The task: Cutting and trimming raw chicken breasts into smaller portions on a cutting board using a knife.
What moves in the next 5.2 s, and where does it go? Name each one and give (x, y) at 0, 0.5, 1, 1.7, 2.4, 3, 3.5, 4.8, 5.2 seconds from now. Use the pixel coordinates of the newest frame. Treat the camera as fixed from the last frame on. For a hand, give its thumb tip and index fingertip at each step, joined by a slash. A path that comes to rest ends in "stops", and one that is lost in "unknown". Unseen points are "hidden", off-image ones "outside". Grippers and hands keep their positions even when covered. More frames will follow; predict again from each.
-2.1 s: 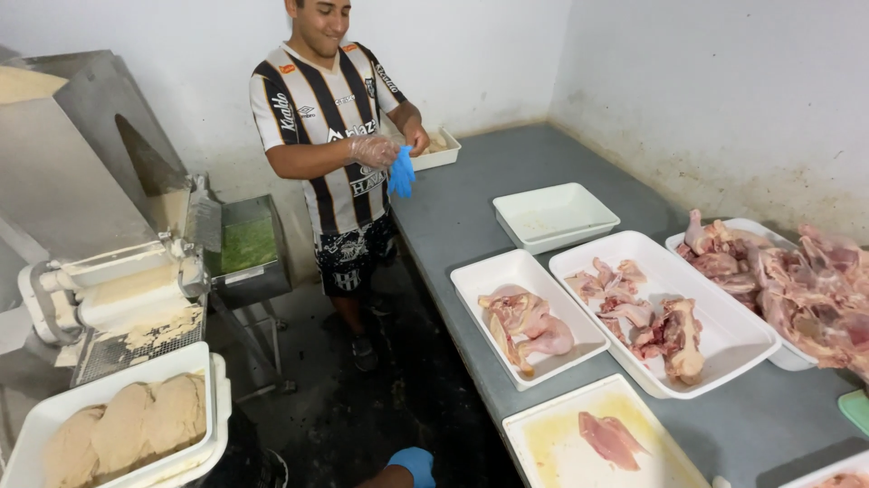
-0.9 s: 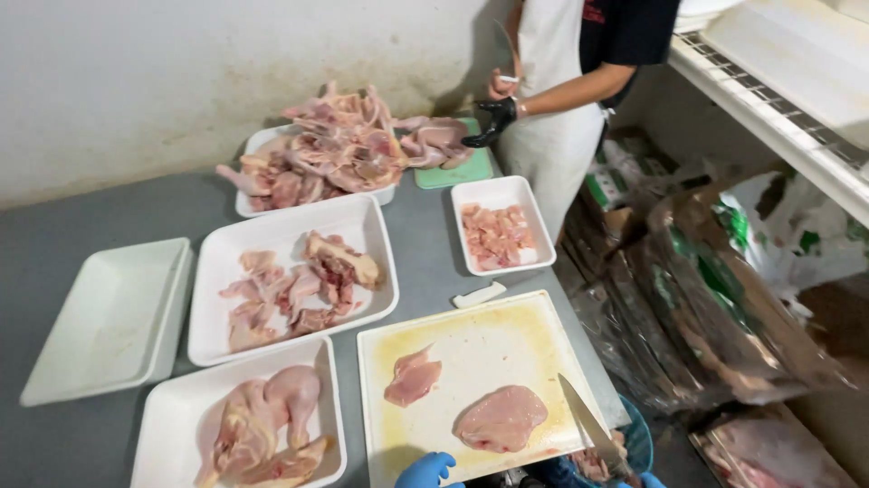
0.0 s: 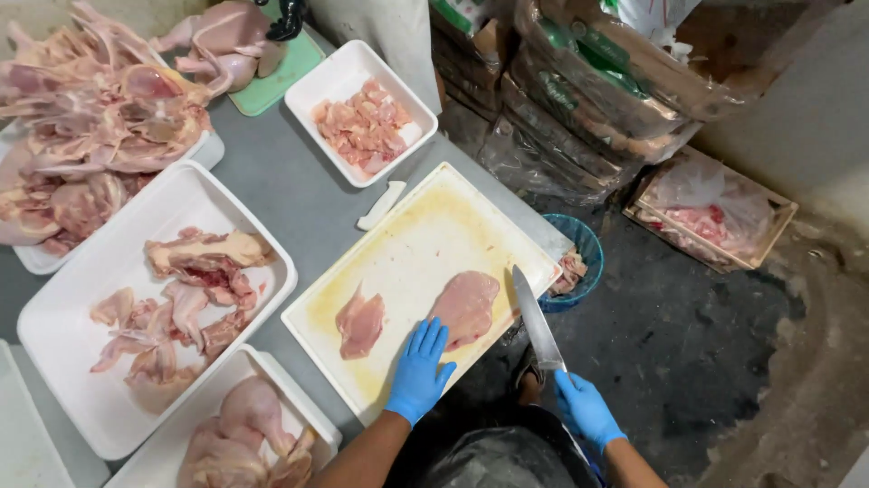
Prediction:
large chef's knife: (539, 332) (535, 347) (500, 301) (512, 335) (494, 333) (478, 356) (466, 417) (535, 382) (530, 349)
left hand: (455, 364)/(446, 327) (490, 334)/(486, 291) (489, 339)/(489, 298) (488, 337)/(490, 297) (487, 333)/(491, 297) (487, 334)/(493, 301) (487, 324)/(489, 290) (354, 350)/(334, 338) (482, 341)/(482, 304)
right hand: (556, 370)/(567, 393) (555, 375)/(567, 400) (518, 327)/(528, 352) (535, 350)/(557, 374) (496, 342)/(512, 363) (489, 363)/(505, 385) (493, 425)/(517, 444) (557, 417)/(578, 440) (543, 378)/(558, 409)

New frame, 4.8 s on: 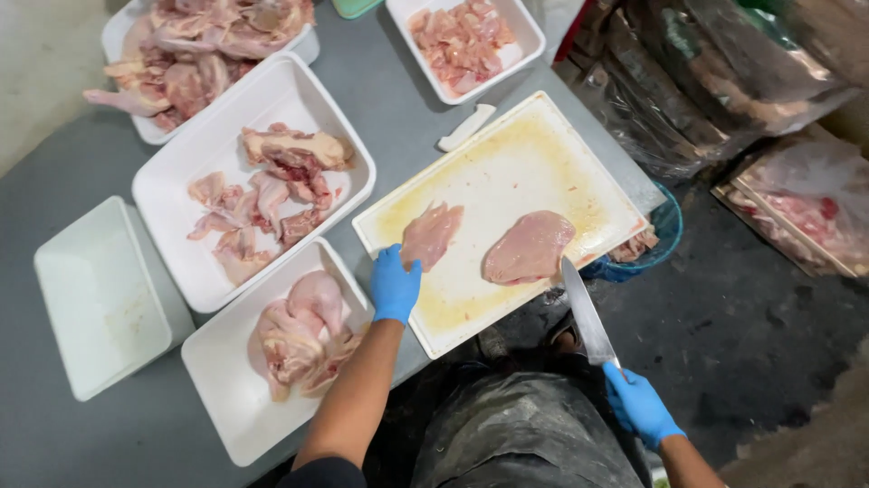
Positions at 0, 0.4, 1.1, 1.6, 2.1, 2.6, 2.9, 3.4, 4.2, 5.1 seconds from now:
large chef's knife: (589, 325) (591, 293) (572, 241) (566, 251) (564, 263) (557, 275) (556, 282) (556, 298) (530, 312) (591, 340)
left hand: (416, 260)/(398, 246) (542, 276)/(550, 241) (547, 284)/(558, 241) (548, 286)/(560, 243) (546, 284)/(559, 243) (546, 284)/(559, 246) (546, 281)/(558, 244) (548, 277)/(561, 243) (552, 273)/(564, 237) (520, 234)/(522, 234)
right hand: (605, 363)/(623, 387) (599, 323)/(608, 354) (587, 271)/(594, 300) (579, 274)/(591, 299) (568, 273)/(584, 299) (561, 288)/(576, 313) (571, 297)/(583, 327) (575, 317)/(585, 344) (538, 323)/(557, 340) (607, 373)/(621, 398)

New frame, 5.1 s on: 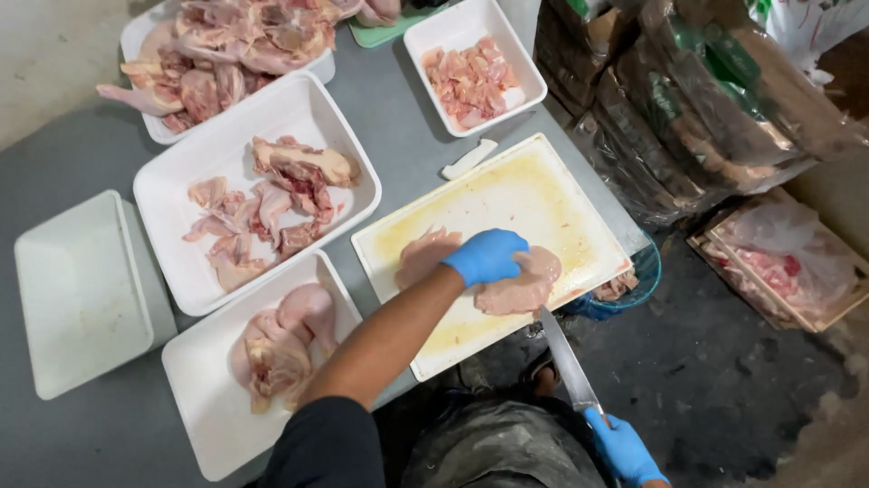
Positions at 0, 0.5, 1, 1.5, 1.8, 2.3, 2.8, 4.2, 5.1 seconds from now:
large chef's knife: (572, 373) (570, 330) (567, 316) (556, 299) (543, 277) (544, 294) (540, 306) (519, 326) (499, 347)
thin chicken slice: (513, 258) (419, 251) (420, 259) stops
left hand: (512, 264)/(514, 265) (450, 277)/(451, 262) (532, 312)/(544, 277) (531, 315)/(541, 279) (529, 314)/(540, 278) (528, 316)/(540, 279) (528, 316)/(540, 279) (510, 306)/(519, 277) (512, 309)/(521, 277)
right hand: (586, 407)/(598, 433) (577, 365)/(584, 394) (576, 347)/(578, 378) (572, 332)/(576, 360) (557, 309)/(564, 335) (553, 315)/(560, 342) (545, 319)/(555, 347) (530, 341)/(534, 370) (504, 370)/(511, 397)

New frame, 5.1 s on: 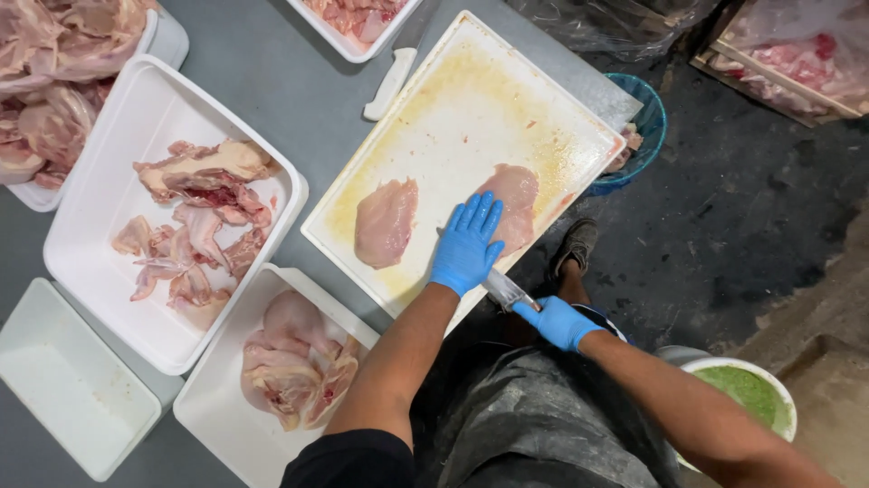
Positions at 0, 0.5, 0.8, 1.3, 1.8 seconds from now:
large chef's knife: (501, 287) (532, 334) (544, 308) (576, 205) (584, 121)
large chicken breast: (505, 210) (503, 204) (503, 204) (495, 195) (496, 219)
thin chicken slice: hidden (502, 193) (455, 177) (381, 230) (381, 230)
left hand: (503, 241)/(501, 203) (505, 230)/(494, 202) (440, 191)/(436, 185) (476, 218)/(484, 199) (521, 193)/(531, 181)
right hand: (513, 311)/(530, 333) (557, 358)/(589, 375) (573, 342)/(588, 360) (603, 254)/(614, 255) (661, 144)/(660, 124)

